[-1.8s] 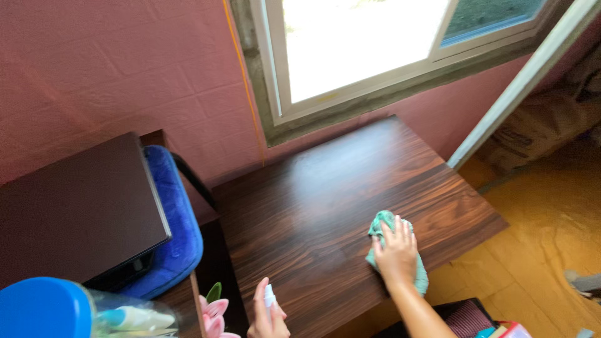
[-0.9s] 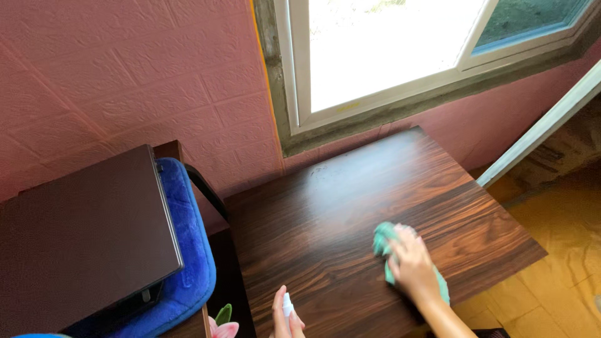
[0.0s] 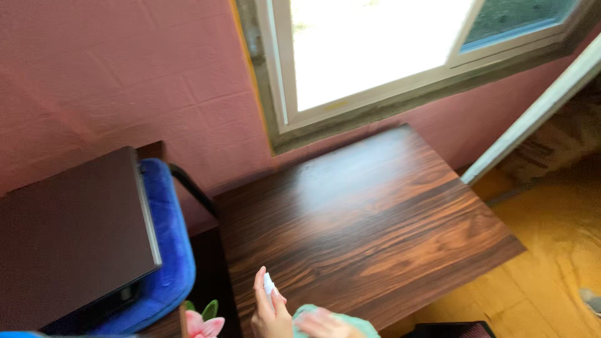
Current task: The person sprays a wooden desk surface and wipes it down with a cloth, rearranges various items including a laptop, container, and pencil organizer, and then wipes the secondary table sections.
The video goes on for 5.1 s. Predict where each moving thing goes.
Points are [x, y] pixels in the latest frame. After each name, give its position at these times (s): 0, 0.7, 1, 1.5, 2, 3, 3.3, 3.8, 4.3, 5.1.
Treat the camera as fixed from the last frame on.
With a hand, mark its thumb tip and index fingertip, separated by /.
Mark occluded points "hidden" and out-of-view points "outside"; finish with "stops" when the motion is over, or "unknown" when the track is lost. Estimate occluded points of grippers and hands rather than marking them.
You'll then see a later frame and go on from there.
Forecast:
green cleaning cloth: [338, 325] [467, 246] [489, 241] [484, 241] [476, 242] [338, 283] [387, 233] [308, 252] [387, 195] [329, 169]
small white and blue spray bottle: [269, 287] [314, 276] [347, 268] [373, 243] [398, 263] [300, 258] [265, 264] [269, 253] [271, 264] [272, 261]
left hand: [273, 289]/[261, 268] [316, 286]/[307, 255] [349, 269]/[344, 250] [376, 238]/[374, 228] [403, 238]/[404, 230] [302, 260]/[296, 246] [265, 263]/[259, 252] [267, 247]/[260, 234] [257, 251]/[256, 243] [262, 256]/[263, 246]
right hand: outside/[309, 336] [459, 247]/[455, 228] [479, 238]/[481, 220] [471, 239]/[476, 221] [461, 238]/[472, 225] [325, 292]/[316, 279] [374, 239]/[369, 221] [292, 256]/[286, 246] [378, 190]/[374, 177] [320, 165]/[314, 154]

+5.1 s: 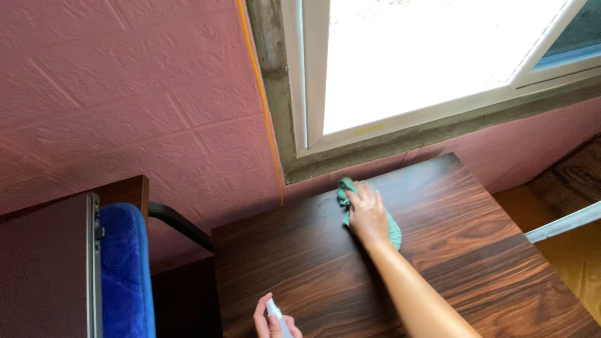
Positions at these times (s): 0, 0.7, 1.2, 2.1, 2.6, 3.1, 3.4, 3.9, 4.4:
green cleaning cloth: [364, 212] [364, 212] [367, 254] [361, 225] [355, 213] [354, 237] [345, 213] [352, 222] [357, 231]
small white and blue spray bottle: [280, 321] [284, 318] [290, 321] [295, 252] stops
left hand: [268, 313]/[270, 298] [274, 315]/[273, 299] [280, 309]/[277, 295] [291, 218]/[286, 207] [292, 218]/[286, 206] [291, 217]/[286, 205] [292, 216]/[286, 205] [287, 217]/[285, 206] [287, 218]/[285, 206]
right hand: [352, 206]/[347, 191] [349, 205]/[346, 195] [341, 242]/[346, 237] [344, 214]/[339, 207] [338, 202]/[332, 195] [333, 224]/[328, 220] [330, 199]/[326, 195] [333, 212]/[329, 209] [338, 219]/[338, 209]

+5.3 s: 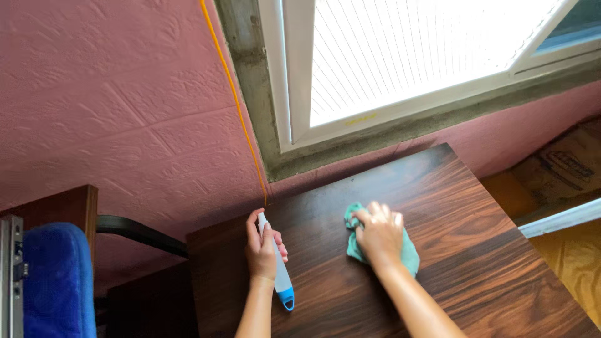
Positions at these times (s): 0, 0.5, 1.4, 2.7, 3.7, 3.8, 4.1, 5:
green cleaning cloth: [379, 239] [379, 203] [417, 255] [394, 233] [356, 215] [376, 203] [355, 213] [382, 205]
small white and blue spray bottle: [277, 263] [280, 261] [340, 256] [302, 271] [302, 269] [301, 268] [305, 268] [301, 264]
left hand: [269, 226]/[264, 209] [268, 230]/[265, 209] [355, 217]/[349, 203] [292, 230]/[292, 216] [286, 228]/[289, 213] [286, 228]/[289, 213] [289, 228]/[292, 213] [289, 233]/[288, 213]
right hand: [357, 226]/[354, 217] [362, 189]/[359, 184] [390, 243]/[389, 221] [374, 211]/[381, 203] [335, 209]/[328, 197] [354, 197]/[348, 183] [331, 201]/[330, 188] [362, 196]/[357, 184]

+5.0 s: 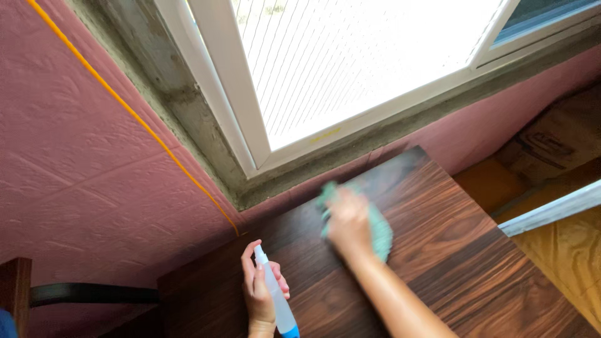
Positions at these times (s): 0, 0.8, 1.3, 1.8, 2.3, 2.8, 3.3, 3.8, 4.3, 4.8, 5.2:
green cleaning cloth: [355, 221] [446, 205] [370, 323] [492, 249] outside outside outside outside outside outside [351, 295]
small white and blue spray bottle: [276, 295] [277, 293] [278, 303] [278, 308] outside outside outside outside outside outside outside
left hand: [260, 263]/[258, 241] [261, 264]/[260, 242] [262, 270]/[259, 248] [261, 272]/[260, 249] [294, 305]/[292, 280] outside outside outside outside outside outside
right hand: [334, 213]/[328, 201] [431, 193]/[439, 176] [357, 331]/[344, 314] [474, 242]/[478, 223] outside outside/[561, 324] outside outside [384, 337]/[386, 310] outside [339, 296]/[332, 277]

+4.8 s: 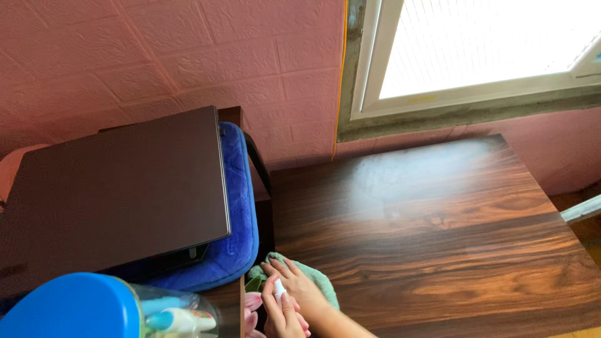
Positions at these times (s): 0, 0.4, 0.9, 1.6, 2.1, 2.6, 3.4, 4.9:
green cleaning cloth: [293, 280] [407, 218] [315, 218] [380, 178] [296, 195] [365, 250] [369, 318] [329, 320]
small white and blue spray bottle: [282, 297] [308, 297] [304, 283] [300, 282] [301, 280] [305, 288] [312, 316] [299, 318]
left hand: [284, 296]/[276, 275] [295, 272]/[291, 257] [292, 272]/[290, 254] [291, 274]/[290, 260] [294, 272]/[294, 259] [294, 274]/[292, 258] [306, 296]/[304, 273] [307, 331]/[285, 303]
right hand: [272, 292]/[265, 275] [397, 216]/[395, 202] [302, 224]/[295, 206] [368, 173]/[373, 159] [274, 198]/[275, 181] [351, 262]/[343, 246] [356, 318]/[352, 298] outside/[321, 329]

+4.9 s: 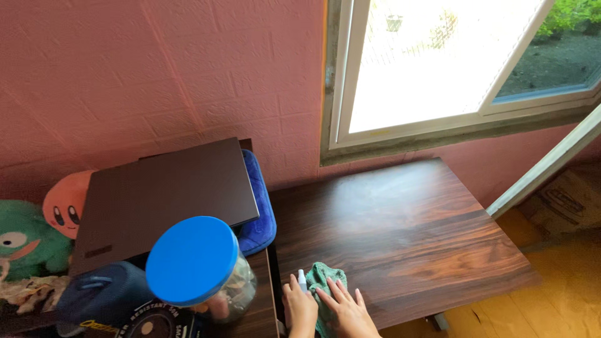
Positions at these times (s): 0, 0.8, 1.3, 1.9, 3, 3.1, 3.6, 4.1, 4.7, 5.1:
gray laptop with stand and blue cushion: [167, 202] [167, 202] [167, 202] [190, 195] [205, 194] [207, 190] [250, 152] [332, 148] [399, 193] [390, 235]
left hand: [309, 293]/[291, 275] [346, 279]/[323, 241] [325, 188]/[312, 178] [122, 185]/[123, 183] [120, 201]/[120, 217] [120, 197]/[122, 211] [165, 152]/[167, 166] [265, 137]/[258, 144] [344, 184]/[342, 188] [343, 236]/[343, 242]
right hand: [331, 325]/[319, 290] [332, 289]/[333, 259] [312, 236]/[310, 215] [254, 192]/[257, 180] [233, 172]/[249, 179] [236, 167]/[253, 173] [283, 134]/[299, 140] [388, 138]/[395, 148] [463, 187]/[462, 192] [443, 226]/[451, 223]

